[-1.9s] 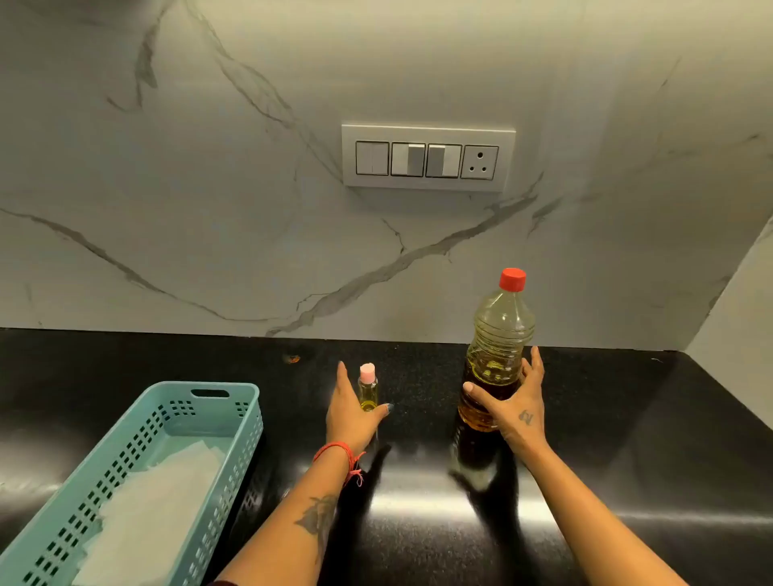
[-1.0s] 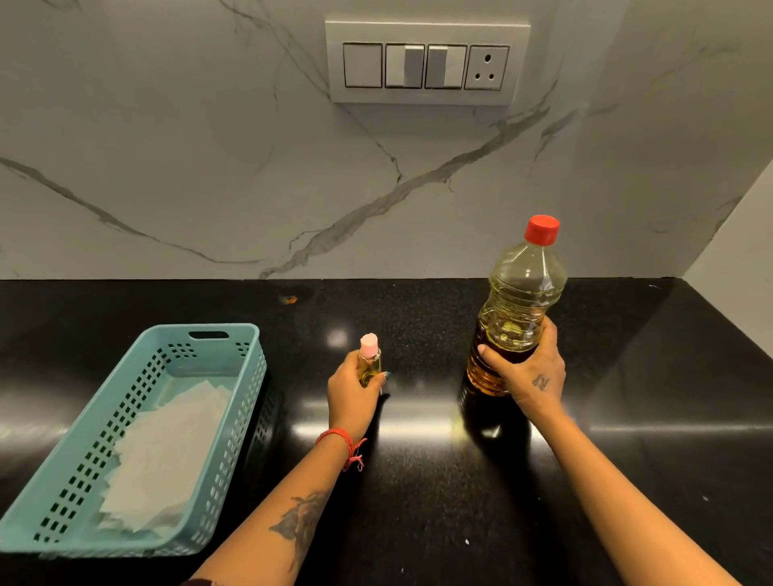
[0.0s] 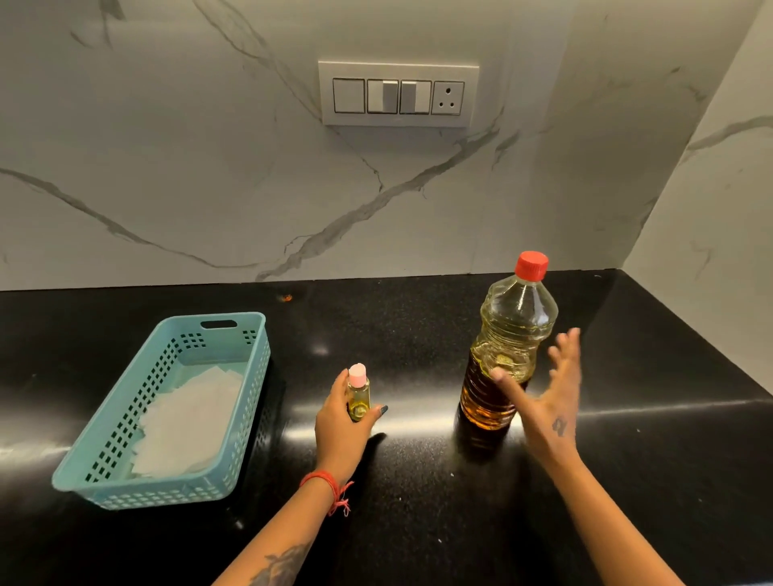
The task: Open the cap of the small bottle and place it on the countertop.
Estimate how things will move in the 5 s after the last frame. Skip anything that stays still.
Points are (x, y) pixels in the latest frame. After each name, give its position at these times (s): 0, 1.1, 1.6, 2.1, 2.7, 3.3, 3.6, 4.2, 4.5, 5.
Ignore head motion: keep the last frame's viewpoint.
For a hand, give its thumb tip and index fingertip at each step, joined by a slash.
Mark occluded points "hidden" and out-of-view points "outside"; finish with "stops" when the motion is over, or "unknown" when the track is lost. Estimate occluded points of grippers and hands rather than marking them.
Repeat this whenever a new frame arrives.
small pink cap: (358, 375) (357, 376) (356, 373) (356, 372) (356, 374) (355, 378) (356, 375) (409, 386) (412, 404) (414, 402)
left hand: (385, 409)/(350, 370) (377, 410)/(347, 366) (371, 410)/(368, 390) (369, 408)/(368, 385) (370, 409)/(370, 387) (373, 406)/(369, 389) (371, 407)/(369, 389) (374, 410)/(368, 392) (374, 410)/(367, 390) (383, 412)/(354, 371)
right hand: (500, 366)/(573, 319) (352, 369)/(357, 335) (351, 375)/(353, 374) (340, 384)/(343, 347) (352, 379)/(351, 373) (362, 376)/(347, 382) (347, 385)/(347, 362) (406, 388)/(395, 380) (410, 408)/(399, 392) (405, 400)/(401, 366)

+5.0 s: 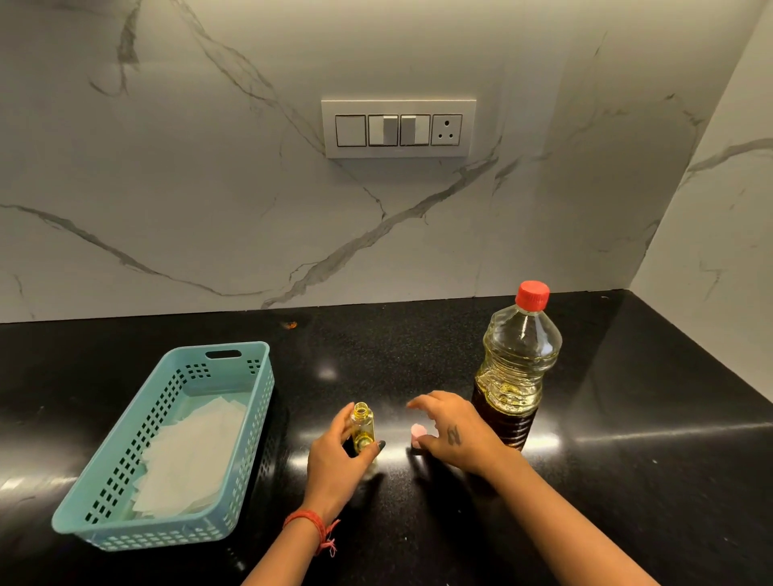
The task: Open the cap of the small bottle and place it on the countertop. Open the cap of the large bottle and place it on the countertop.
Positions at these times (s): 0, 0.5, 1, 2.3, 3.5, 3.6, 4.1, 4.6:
large plastic oil bottle: (515, 372) (515, 372) (516, 390) (515, 388) (516, 385) (517, 384) (517, 381) (511, 381)
red bottle cap: (533, 294) (533, 294) (535, 289) (535, 288) (575, 390) (573, 412) (571, 439) hidden
left hand: (387, 445)/(357, 401) (466, 360)/(428, 307) (561, 351)/(522, 300) (559, 350)/(520, 305) (554, 354)/(515, 297) (559, 355)/(514, 296) (563, 356)/(503, 288) (388, 372)/(332, 332)
right hand: (410, 431)/(404, 396) (490, 286)/(494, 241) (515, 293)/(524, 281) (508, 296)/(517, 280) (565, 399)/(558, 374) (564, 423)/(557, 397) (561, 453)/(556, 417) (494, 405)/(514, 337)

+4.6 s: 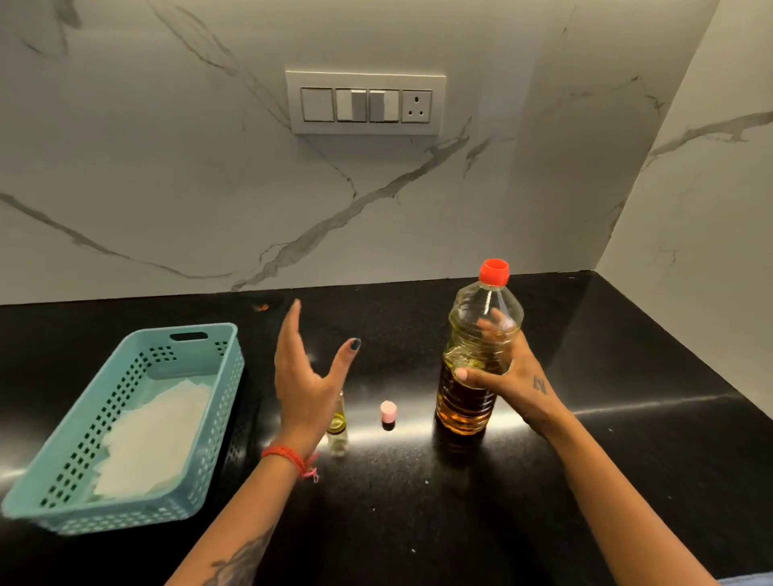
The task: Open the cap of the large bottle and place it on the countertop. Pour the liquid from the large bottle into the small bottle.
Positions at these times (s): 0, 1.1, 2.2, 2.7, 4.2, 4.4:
small clear bottle: (337, 417) (315, 372) (278, 364) stops
large plastic oil bottle: (477, 355) (423, 322) (407, 285) (406, 277) (406, 265) (407, 264)
left hand: (355, 348)/(299, 309) (334, 388)/(323, 358) (308, 380)/(291, 338) (307, 380)/(286, 340) (307, 377)/(290, 338) (309, 376)/(291, 335)
right hand: (458, 378)/(481, 313) (399, 340)/(411, 286) (381, 316)/(383, 252) (381, 308)/(379, 246) (370, 296)/(375, 240) (372, 294)/(375, 238)

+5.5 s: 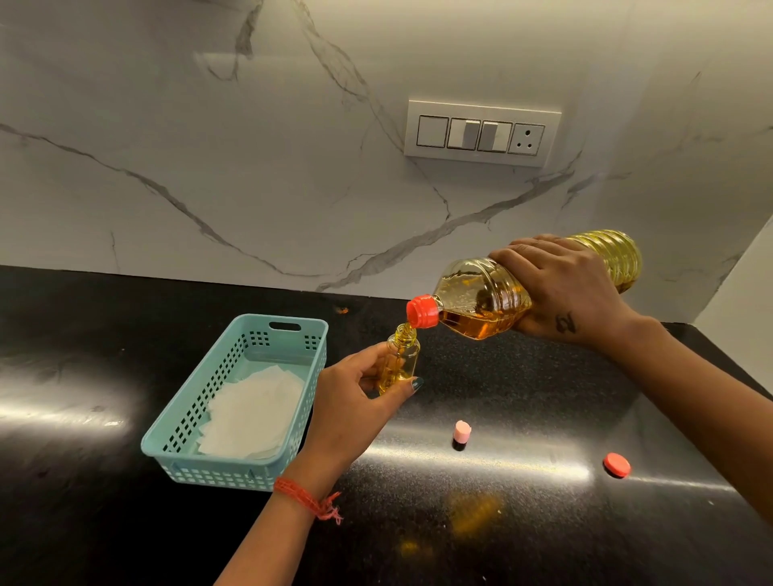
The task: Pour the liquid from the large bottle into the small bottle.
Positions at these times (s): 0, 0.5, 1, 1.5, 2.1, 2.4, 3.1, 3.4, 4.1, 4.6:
large plastic oil bottle: (527, 285) (527, 284) (528, 283) (528, 285) (529, 285) (529, 285) (529, 285) (530, 286) (529, 289) (521, 310)
left hand: (418, 380)/(411, 343) (417, 379)/(407, 340) (418, 377)/(408, 338) (421, 380)/(414, 348) (422, 379)/(415, 346) (423, 381)/(416, 347) stops
right hand: (486, 306)/(492, 257) (489, 304)/(493, 255) (489, 305)/(495, 256) (490, 305)/(495, 256) (489, 306)/(494, 257) (490, 307)/(496, 257) (492, 307)/(496, 257) (492, 309)/(496, 257) (493, 316)/(496, 260) (488, 334)/(493, 282)

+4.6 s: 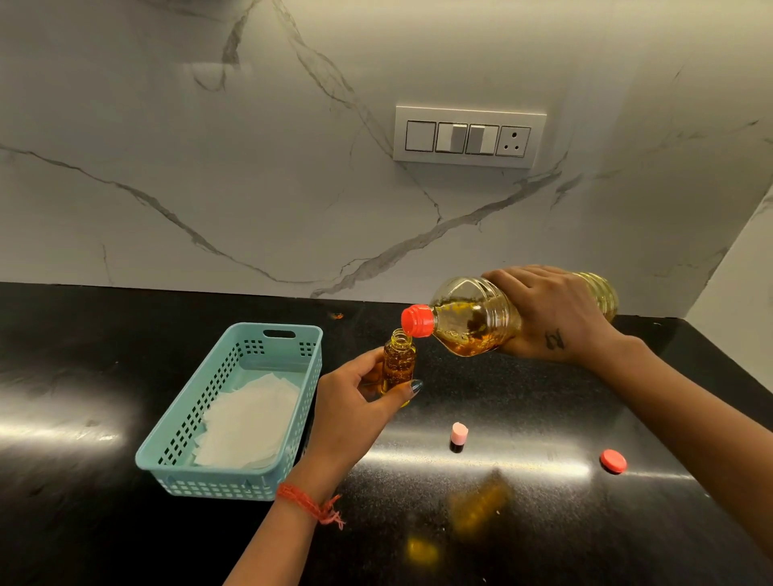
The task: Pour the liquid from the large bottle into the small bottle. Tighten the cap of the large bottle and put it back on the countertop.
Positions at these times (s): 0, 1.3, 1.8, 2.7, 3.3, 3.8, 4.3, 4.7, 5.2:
small clear bottle: (399, 362) (406, 411) (405, 419) stops
large plastic oil bottle: (512, 311) (558, 384) (565, 385) stops
red bottle cap: (614, 460) (614, 460) (614, 460) (614, 460) (615, 460) (638, 273) (610, 293) stops
left hand: (417, 384)/(411, 355) (418, 432)/(413, 405) (414, 440)/(412, 417) (509, 395)/(479, 338) (602, 398)/(554, 336) (597, 394)/(560, 349) stops
right hand: (479, 336)/(483, 284) (535, 372)/(566, 344) (547, 378)/(572, 343) (625, 431)/(631, 392) (607, 454)/(593, 441) (629, 279)/(613, 260) (596, 300)/(580, 287) (587, 304)/(587, 286) (581, 294)/(598, 291)

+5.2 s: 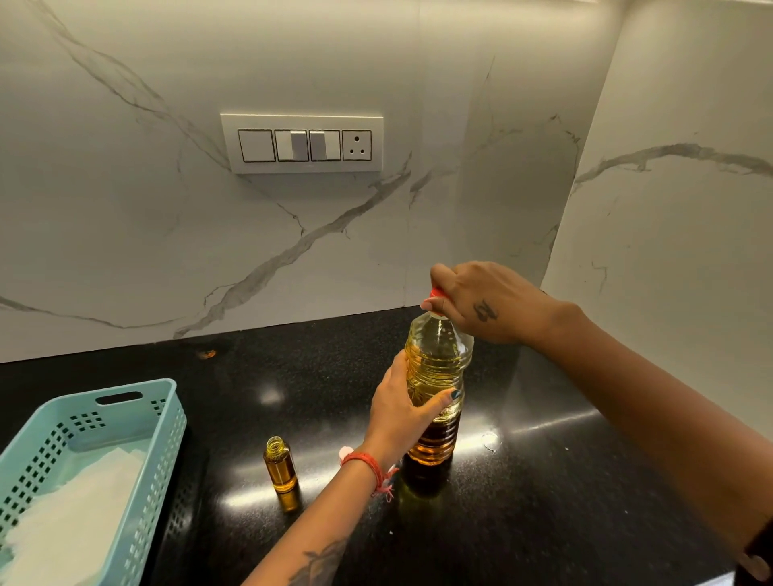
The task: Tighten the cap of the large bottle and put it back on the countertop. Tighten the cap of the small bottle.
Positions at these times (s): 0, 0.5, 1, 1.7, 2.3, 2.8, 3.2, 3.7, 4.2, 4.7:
large plastic oil bottle: (435, 385) (435, 386) (436, 385) (435, 380) (408, 327) (399, 307) stops
red bottle cap: (437, 295) (433, 295) (444, 298) (443, 300) (411, 256) (401, 243) stops
left hand: (455, 390)/(426, 351) (455, 390)/(427, 351) (459, 392)/(424, 347) (437, 421)/(396, 382) (429, 464)/(402, 426) (421, 450)/(398, 417) (420, 451)/(396, 419) (416, 448)/(397, 419) (325, 505)/(316, 481) (293, 480)/(250, 439)
right hand: (421, 298)/(439, 291) (418, 293)/(439, 290) (438, 312)/(450, 283) (403, 437)/(444, 379) (388, 372)/(421, 328) (382, 353)/(414, 314) (382, 356)/(416, 314) (389, 364)/(429, 321) (331, 464)/(334, 427) (341, 453)/(326, 445)

